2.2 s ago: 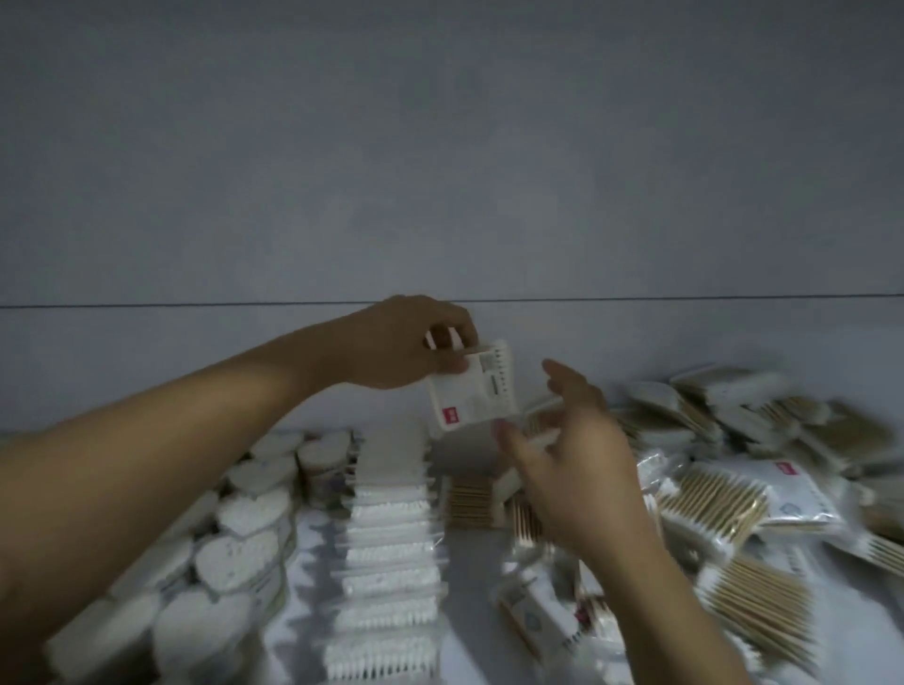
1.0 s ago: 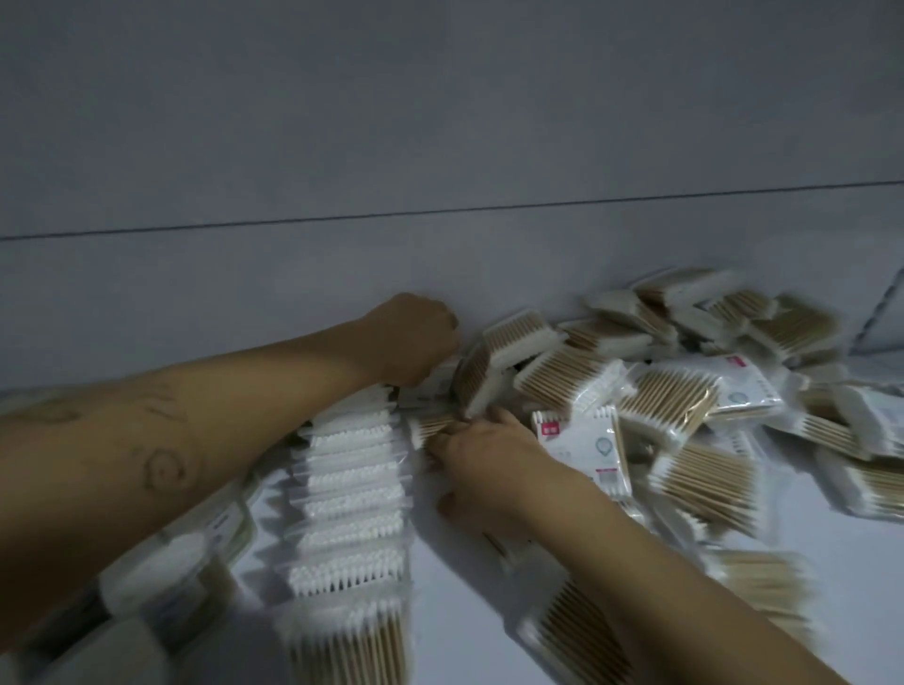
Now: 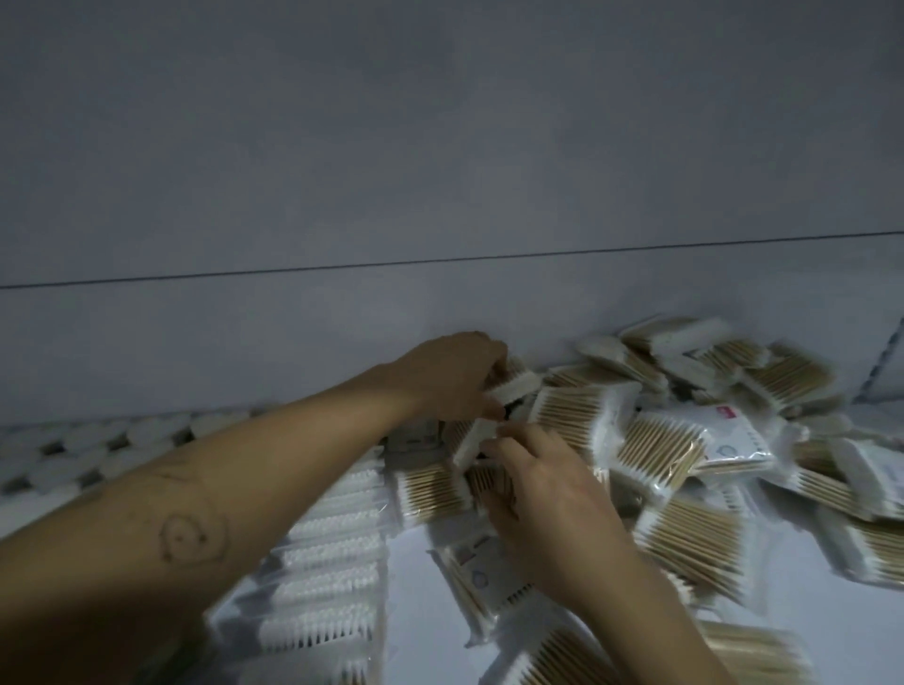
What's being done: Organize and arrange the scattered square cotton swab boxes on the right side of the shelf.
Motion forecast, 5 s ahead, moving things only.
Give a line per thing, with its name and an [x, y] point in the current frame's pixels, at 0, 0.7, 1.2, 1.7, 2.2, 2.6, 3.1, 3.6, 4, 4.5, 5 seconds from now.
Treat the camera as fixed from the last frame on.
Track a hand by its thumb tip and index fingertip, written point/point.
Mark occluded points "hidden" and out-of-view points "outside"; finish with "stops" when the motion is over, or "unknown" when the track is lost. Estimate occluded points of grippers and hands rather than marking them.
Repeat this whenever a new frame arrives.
square cotton swab pack: [514, 381] [446, 370] [419, 433] [419, 436] [419, 440] [419, 440] hidden hidden hidden hidden hidden
square cotton swab pack: [470, 441] [470, 441] [470, 441] [475, 440] [475, 390] [486, 390] [422, 443] [413, 448] [415, 442] hidden hidden
square cotton swab pack: [431, 491] [431, 491] [431, 491] [431, 491] [431, 491] [431, 491] [431, 491] [412, 526] [412, 502] [438, 441] [423, 461]
left hand: [510, 412]/[497, 376] [435, 352]/[440, 334] [413, 412]/[425, 394] [474, 406]/[451, 405] [453, 376]/[446, 374] [469, 356]/[466, 355] [424, 410]/[413, 398] [409, 422]/[401, 414] [387, 419]/[426, 402] [450, 441]/[431, 399] [437, 438]/[428, 408]
right hand: [482, 472]/[469, 430] [477, 409]/[478, 372] [428, 546]/[435, 512] [440, 518]/[439, 500] [481, 428]/[479, 402] [492, 398]/[512, 405] [436, 539]/[438, 492] [442, 552]/[423, 494] [428, 490]/[418, 473] [499, 419]/[502, 382] [489, 433]/[489, 410]

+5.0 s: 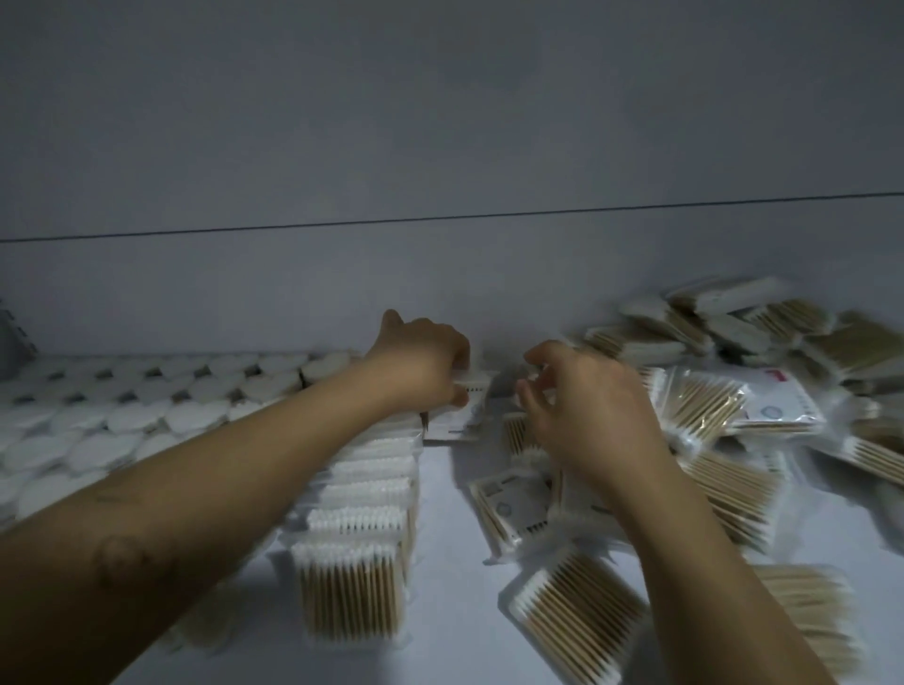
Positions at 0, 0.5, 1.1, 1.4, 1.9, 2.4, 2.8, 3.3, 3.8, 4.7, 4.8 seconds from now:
square cotton swab pack: [582, 497] [582, 497] [582, 497] [582, 497] [607, 492] [573, 456] [528, 471] [455, 424] [450, 430] [459, 428] [459, 428]
square cotton swab pack: hidden hidden hidden hidden hidden [695, 524] [695, 524] [695, 524] [695, 524] [641, 487] [645, 492]
left hand: [472, 386]/[465, 359] [458, 387]/[443, 366] [525, 408]/[512, 376] [594, 491]/[573, 446] [599, 495]/[553, 454] [563, 475]/[548, 458] [517, 498]/[509, 499] [569, 512]/[530, 463] [572, 510]/[536, 469] [579, 515]/[557, 480] [570, 518]/[545, 471]
right hand: [518, 374]/[520, 356] [487, 415]/[461, 397] [593, 429]/[552, 419] [681, 518]/[647, 473] [685, 593]/[654, 518] [590, 396]/[567, 375] [534, 441]/[527, 415] [460, 389]/[460, 379] [462, 395]/[461, 382] [603, 512]/[575, 410] [608, 512]/[580, 422]

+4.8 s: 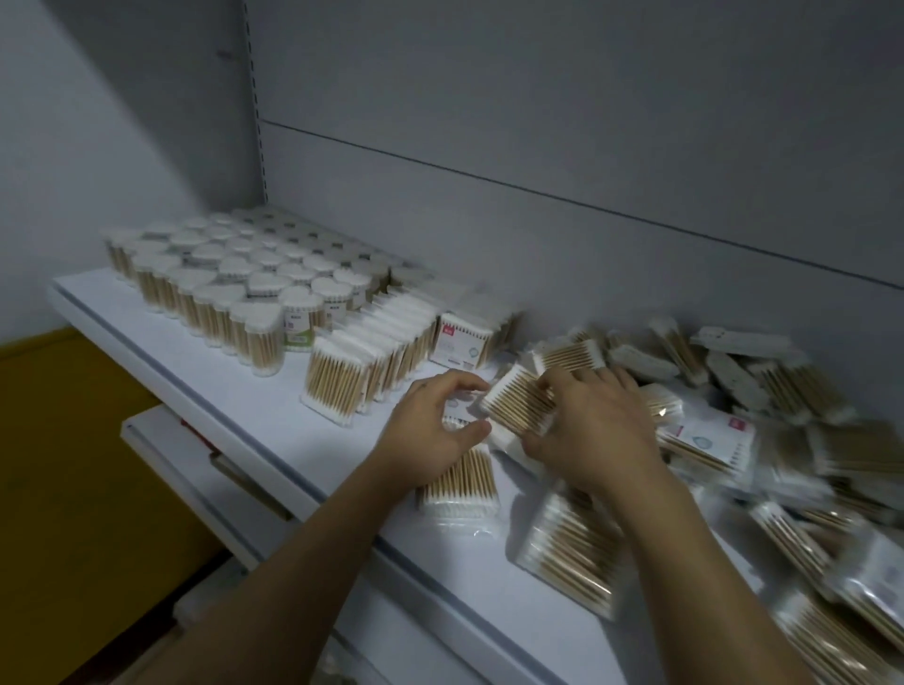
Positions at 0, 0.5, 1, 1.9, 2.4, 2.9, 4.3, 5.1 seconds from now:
square cotton swab pack: [518, 401] [468, 380] [445, 336] [438, 343] [438, 343] [438, 343] hidden hidden
square cotton swab pack: [459, 417] [459, 417] [459, 417] [465, 413] [457, 405] [474, 353] [425, 347] [425, 347]
square cotton swab pack: [514, 448] [514, 448] [514, 448] [514, 448] [514, 448] [514, 448] [478, 429] [446, 368]
left hand: [487, 424]/[487, 385] [461, 376]/[467, 385] [476, 420]/[470, 398] [450, 417]/[462, 404] [439, 396]/[445, 380] [474, 417]/[460, 352] [454, 411]/[455, 383] [453, 401]/[450, 369]
right hand: [511, 430]/[536, 370] [490, 385]/[497, 388] [473, 322]/[487, 320] [455, 422]/[458, 392] [447, 420]/[474, 399] [490, 335]/[489, 319] [471, 416]/[485, 384] [483, 354]/[476, 349]

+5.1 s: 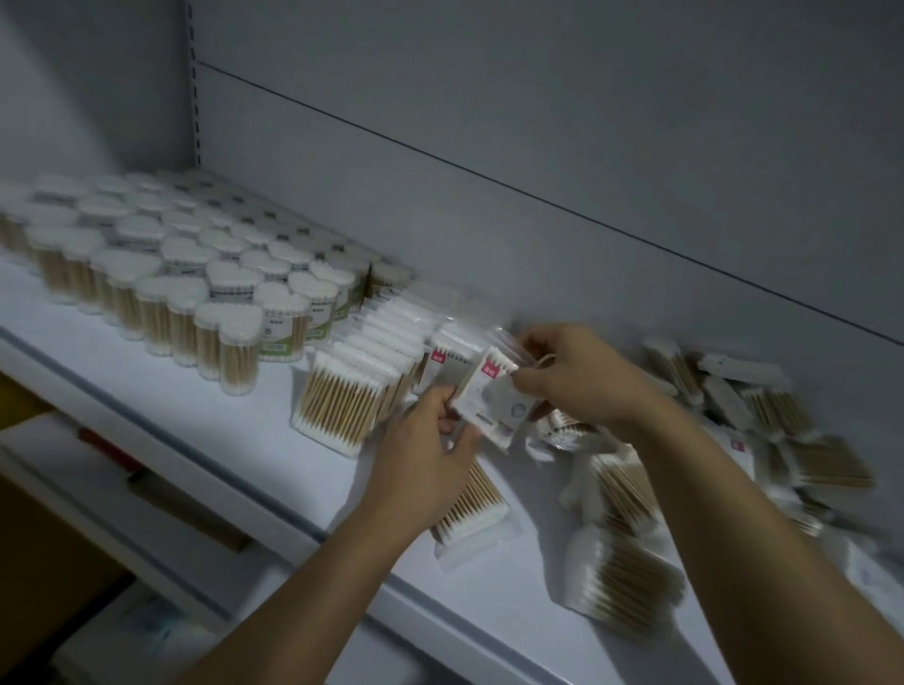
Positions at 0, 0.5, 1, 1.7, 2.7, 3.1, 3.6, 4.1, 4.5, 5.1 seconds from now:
square cotton swab pack: [494, 398] [453, 381] [501, 388] [501, 388] hidden hidden hidden hidden hidden hidden
square cotton swab pack: [470, 510] [470, 510] [472, 500] [500, 415] [434, 397] stops
heart-shaped cotton swab tub: [623, 582] [623, 582] [623, 582] [623, 582] [623, 582] [623, 582] [623, 556] [516, 423] [431, 332] [410, 219]
left hand: [476, 426]/[475, 391] [466, 436]/[467, 419] [468, 440]/[473, 438] [494, 428]/[486, 412] [406, 431]/[398, 388] [623, 606]/[625, 522] [633, 587]/[633, 499] [503, 394]/[507, 356] [426, 298]/[423, 292] [426, 237]/[413, 175]
right hand: [513, 376]/[506, 371] [460, 360]/[461, 355] [483, 480]/[474, 426] [527, 380]/[532, 391] [460, 392]/[469, 349] [631, 536]/[622, 499] [616, 603]/[633, 540] [509, 449]/[542, 388] [425, 358]/[441, 296] [405, 233]/[420, 186]

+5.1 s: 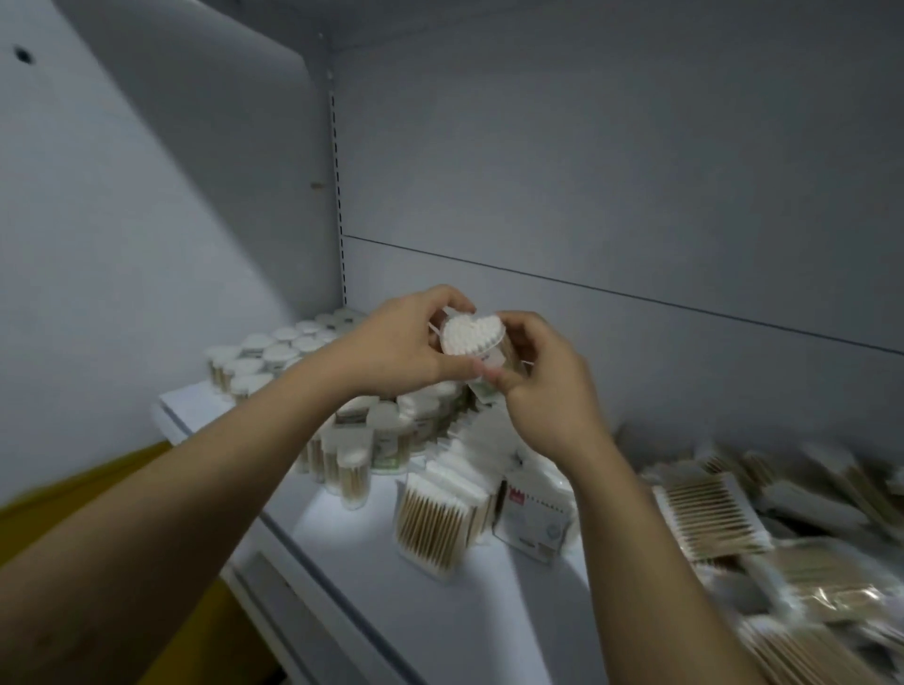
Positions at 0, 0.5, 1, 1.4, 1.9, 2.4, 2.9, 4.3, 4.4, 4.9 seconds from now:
heart-shaped cotton swab tub: [477, 352] [468, 356] [476, 368] [462, 314] [438, 320] [456, 333] [490, 378] [483, 411] [482, 411] hidden
left hand: [491, 368]/[480, 311] [478, 361]/[463, 319] [468, 360]/[480, 333] [453, 316]/[464, 285] [430, 319]/[437, 287] [448, 330]/[455, 298] [486, 368]/[494, 332] [481, 396]/[493, 385] [481, 395]/[493, 384] [592, 411]/[619, 404]
right hand: [476, 364]/[481, 325] [479, 420]/[485, 388] [441, 410]/[452, 382] [483, 367]/[490, 349] [494, 376]/[503, 377] [484, 361]/[499, 350] [477, 406]/[486, 406] [479, 410]/[481, 400] [481, 400]/[481, 384] [632, 451]/[631, 411]

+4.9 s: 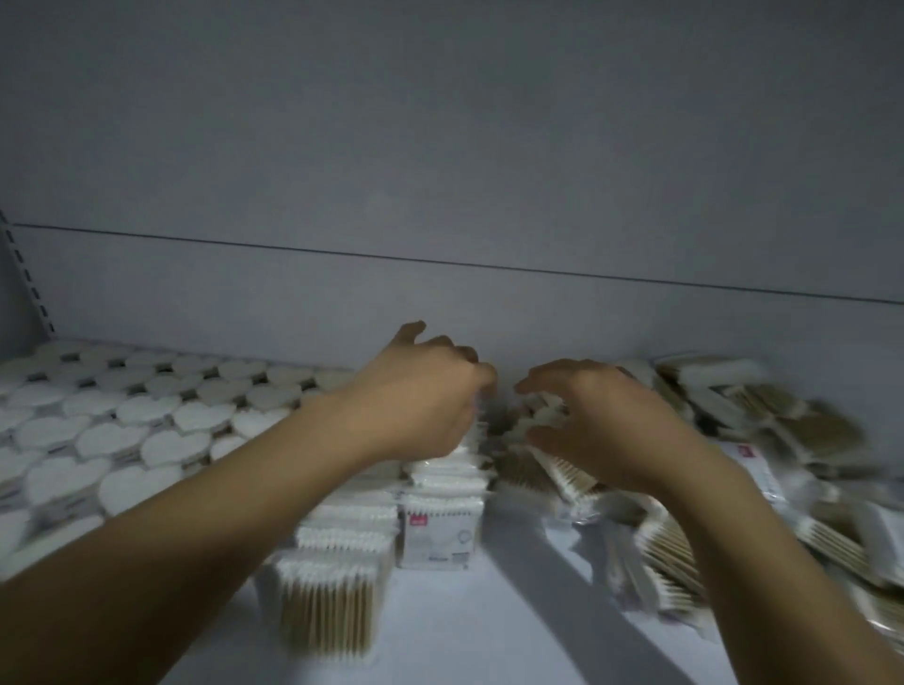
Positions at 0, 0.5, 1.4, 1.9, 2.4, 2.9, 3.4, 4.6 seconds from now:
square cotton swab pack: [672, 548] [672, 548] [667, 509] [519, 538] [455, 557] [466, 565] [466, 565] hidden
square cotton swab pack: [663, 473] [663, 473] [663, 473] [663, 473] [663, 473] [649, 489] [619, 471] [452, 569]
left hand: [475, 396]/[493, 380] [703, 571]/[689, 505] [663, 543]/[644, 510] [481, 598]/[457, 564] [463, 614]/[447, 597] [689, 553]/[648, 509] [675, 509]/[684, 510] [386, 678]/[347, 604]
right hand: [524, 426]/[508, 385] [734, 475]/[730, 451] [730, 510]/[725, 480] [527, 522]/[527, 497] [466, 554]/[451, 481] [695, 477]/[680, 445] [732, 499]/[701, 418] [463, 589]/[479, 542]

